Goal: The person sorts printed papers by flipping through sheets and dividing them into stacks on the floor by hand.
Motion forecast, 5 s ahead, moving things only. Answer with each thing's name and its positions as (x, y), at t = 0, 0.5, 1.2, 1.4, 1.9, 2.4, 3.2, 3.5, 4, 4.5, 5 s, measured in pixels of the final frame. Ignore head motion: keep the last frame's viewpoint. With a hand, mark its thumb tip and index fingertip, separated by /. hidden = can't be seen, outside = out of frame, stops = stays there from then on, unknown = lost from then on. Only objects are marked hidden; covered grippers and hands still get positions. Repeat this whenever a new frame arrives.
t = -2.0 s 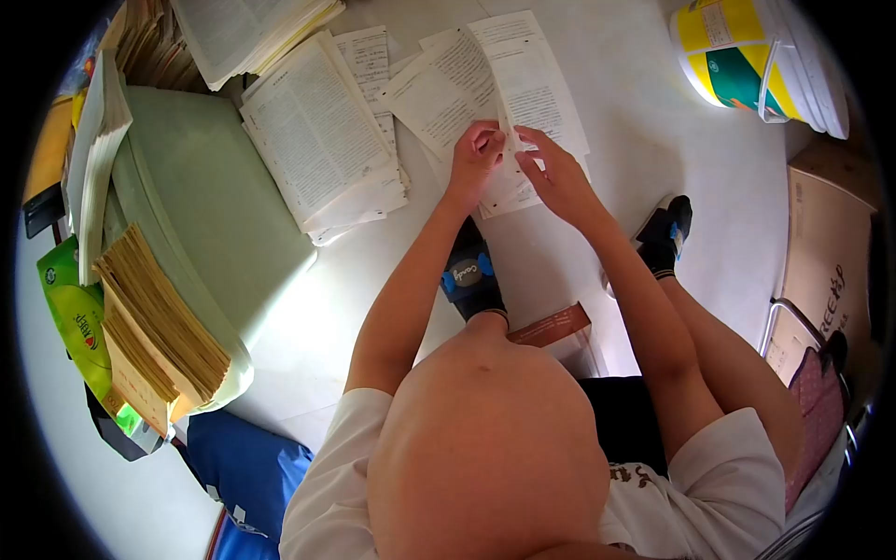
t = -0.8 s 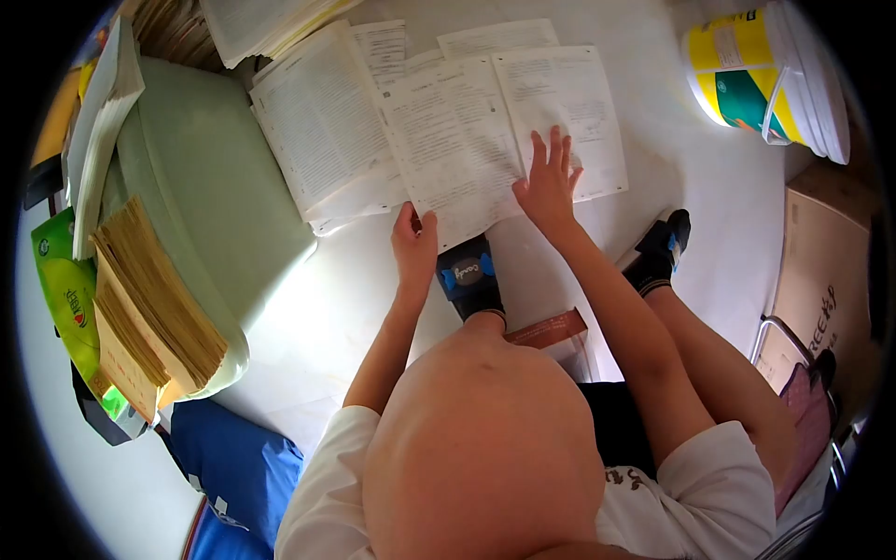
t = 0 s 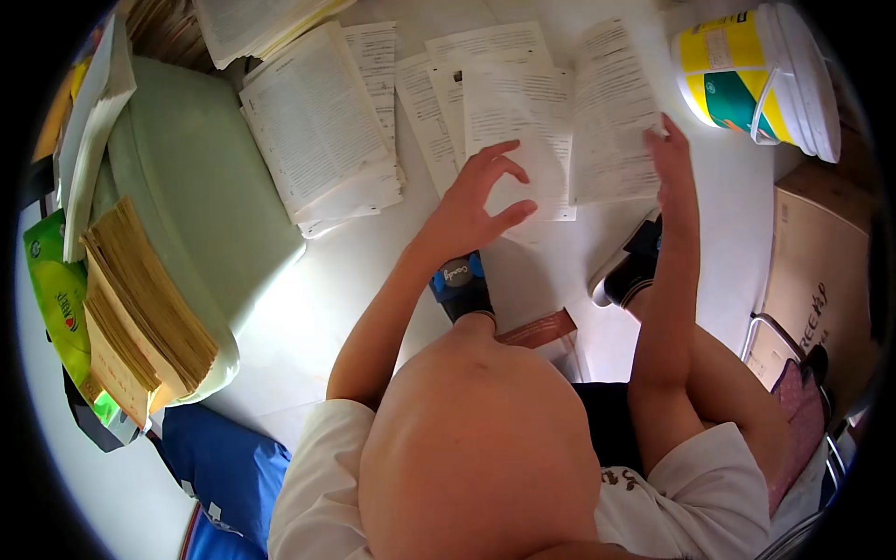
printed paper sheet: (616, 115) (529, 101) (512, 166) (513, 159) (517, 142) (531, 140) stops
left hand: (528, 207)/(522, 182) (481, 136)/(497, 138) (466, 178)/(464, 162) (452, 172)/(433, 151) (503, 147)/(499, 147) (495, 149)/(501, 148) (495, 149)/(501, 145) (496, 150)/(500, 146) (493, 152)/(499, 146) stops
right hand: (645, 131)/(646, 112) (529, 169)/(524, 131) (567, 163)/(574, 161) (559, 160)/(560, 149) (514, 170)/(514, 164) (520, 170)/(517, 157) stops

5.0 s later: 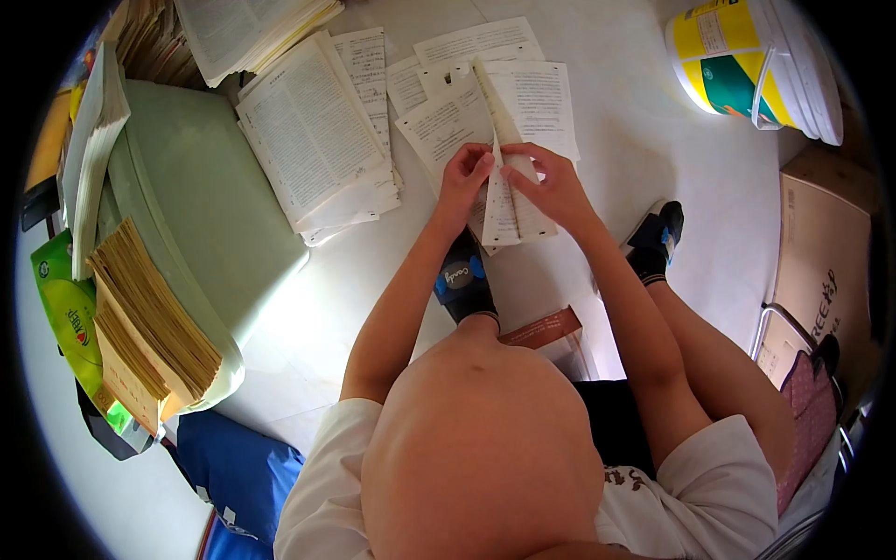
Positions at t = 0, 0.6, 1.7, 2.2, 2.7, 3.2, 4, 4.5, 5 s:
stack of printed papers: (473, 119) (473, 119) (473, 119) (480, 126) (463, 148) (466, 148) (488, 137) stops
printed paper sheet: hidden hidden hidden hidden (576, 144) (614, 122) (627, 101) (507, 153) (527, 137)
left hand: (487, 154)/(492, 153) (490, 154)/(488, 153) (490, 157)/(492, 153) (486, 160)/(489, 165) (417, 191)/(411, 210) (414, 196)/(417, 198) (513, 162)/(507, 162) (510, 161)/(503, 151) (488, 156)/(483, 148)
right hand: (507, 170)/(507, 151) (494, 179)/(503, 151) (510, 170)/(516, 158) (522, 160)/(530, 152) (621, 147)/(626, 151) (661, 136)/(666, 139) (675, 110)/(672, 101) (555, 155)/(564, 155) (536, 160)/(531, 140)

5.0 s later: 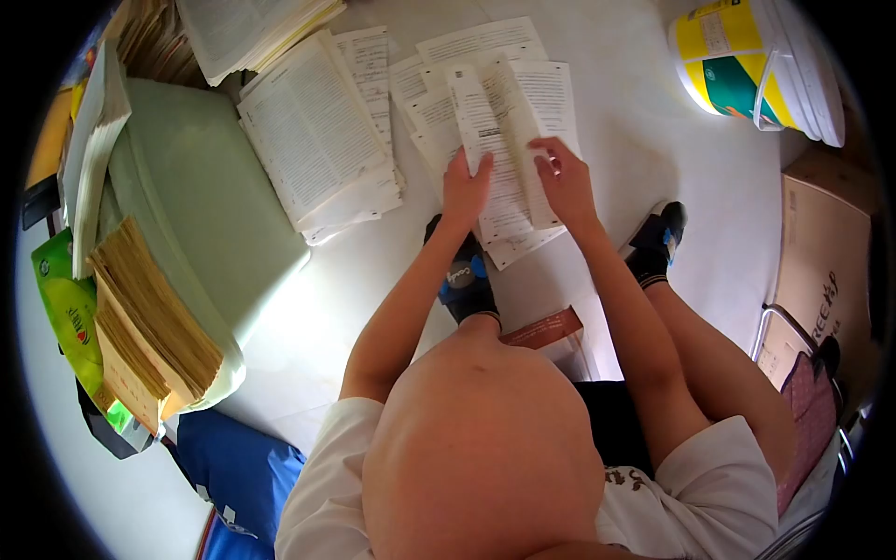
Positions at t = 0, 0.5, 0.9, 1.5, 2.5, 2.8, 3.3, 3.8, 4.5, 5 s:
stack of printed papers: (487, 137) (491, 141) (491, 141) (460, 152) (495, 136) stops
printed paper sheet: (529, 137) (540, 141) (539, 142) (553, 139) (589, 105) (512, 144) (535, 148) (535, 148) (559, 150) (512, 156)
left hand: (490, 155)/(485, 148) (478, 162)/(474, 156) (476, 164)/(472, 155) (418, 190)/(415, 177) (496, 159)/(501, 157) (451, 168)/(449, 162) (523, 160)/(520, 160) (514, 157)/(516, 161) (520, 180)/(516, 178) (447, 159)/(408, 148)
right hand: (539, 159)/(533, 140) (567, 157)/(567, 128) (565, 159)/(567, 131) (603, 144)/(610, 144) (650, 109)/(651, 112) (569, 153)/(575, 154) (533, 177)/(530, 167) (531, 174)/(531, 166) (591, 149)/(593, 153) (570, 148)/(579, 143)

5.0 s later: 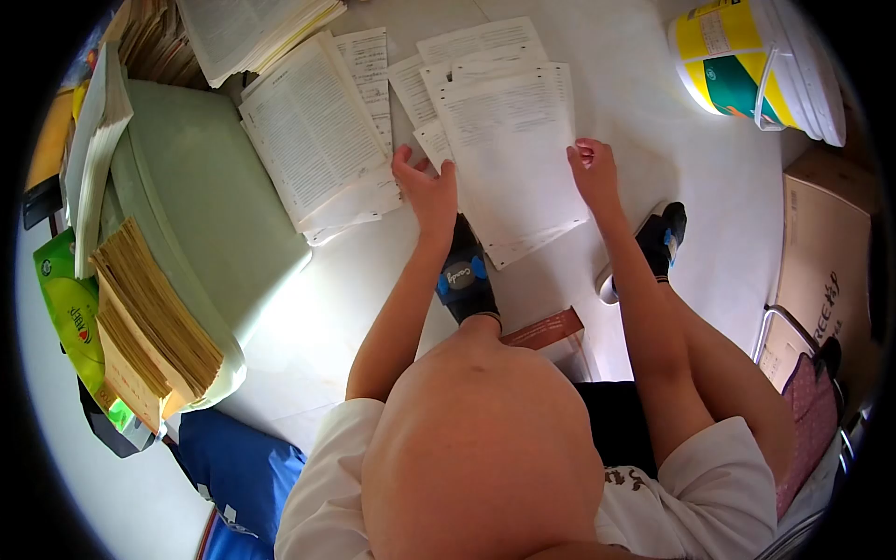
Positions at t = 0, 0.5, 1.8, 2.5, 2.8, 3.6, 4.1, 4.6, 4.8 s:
stack of printed papers: (501, 143) (511, 137) (544, 116) (547, 114) (542, 106) (502, 152) (511, 148) (498, 155) (500, 153)
printed paper sheet: (512, 157) (518, 152) hidden hidden hidden (505, 152) (518, 144) (516, 142) (586, 108)
left hand: (447, 160)/(408, 149) (478, 148)/(463, 129) (489, 140)/(478, 116) (505, 125)/(473, 92) (498, 124)/(477, 107) (480, 147)/(477, 143) (479, 156)/(477, 152) (471, 159)/(463, 152) (461, 159)/(459, 153)
right hand: (570, 149)/(579, 143) (567, 147)/(581, 136) (603, 86)/(607, 74) (578, 113)/(586, 90) (560, 116)/(567, 97) (537, 140)/(544, 110) (485, 181)/(493, 153) (510, 163)/(518, 151) (601, 119)/(610, 113)

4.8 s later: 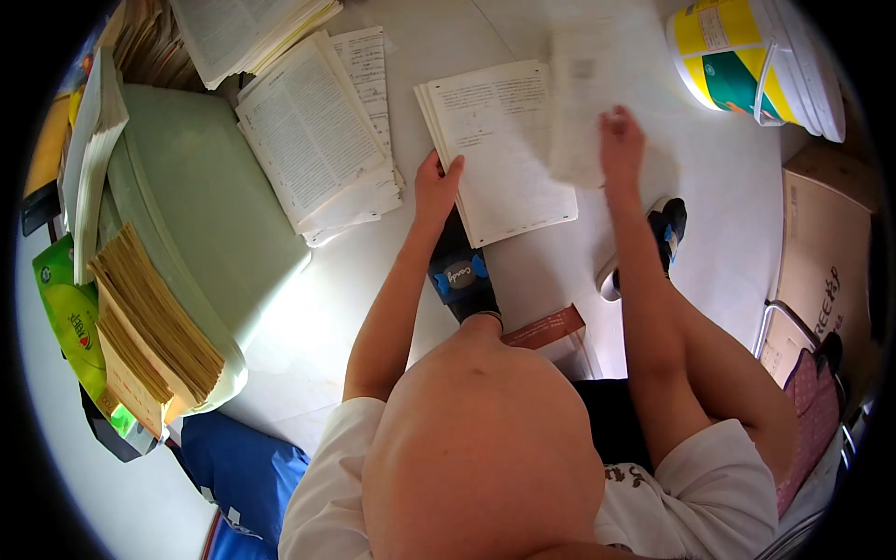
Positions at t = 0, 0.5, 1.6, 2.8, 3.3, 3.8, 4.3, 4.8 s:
printed paper sheet: (585, 105) (615, 100) (613, 101) (613, 101) hidden hidden hidden hidden
printed paper sheet: (504, 151) (504, 151) (513, 147) (677, 53) (619, 101) stops
right hand: (600, 116)/(609, 109) (582, 133)/(599, 109) (464, 183)/(483, 143) (669, 88)/(675, 59) (560, 135)/(572, 108) (463, 173)/(482, 139) (468, 182)/(482, 151) (471, 179)/(485, 153)

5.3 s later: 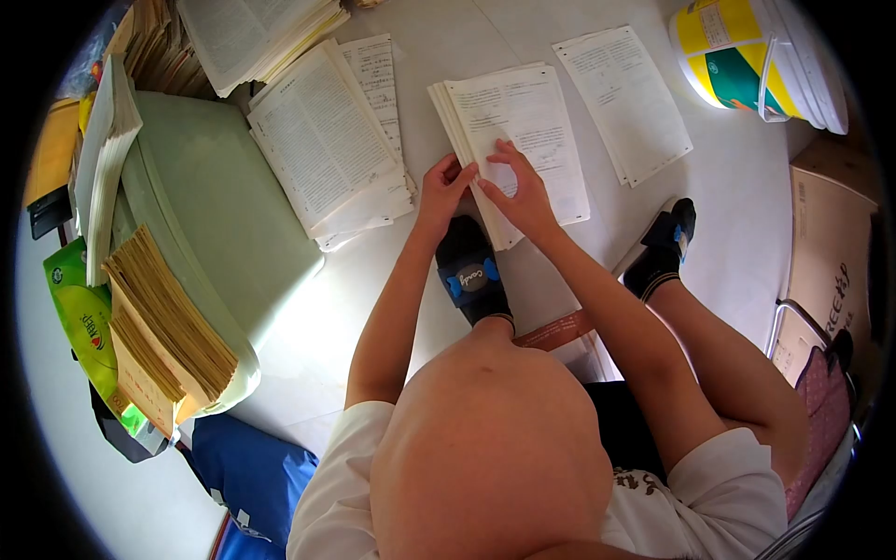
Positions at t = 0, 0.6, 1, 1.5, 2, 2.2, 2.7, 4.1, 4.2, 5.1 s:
printed paper sheet: (521, 150) (525, 150) (529, 144) (676, 35) (631, 114) stops
right hand: (483, 183)/(494, 161) (489, 179)/(496, 160) (524, 158)/(525, 154) (689, 81)/(687, 57) (586, 136)/(599, 115) (497, 175)/(506, 145) (486, 189)/(490, 163) (494, 196)/(495, 177) (494, 196)/(495, 177) (519, 155)/(523, 151)

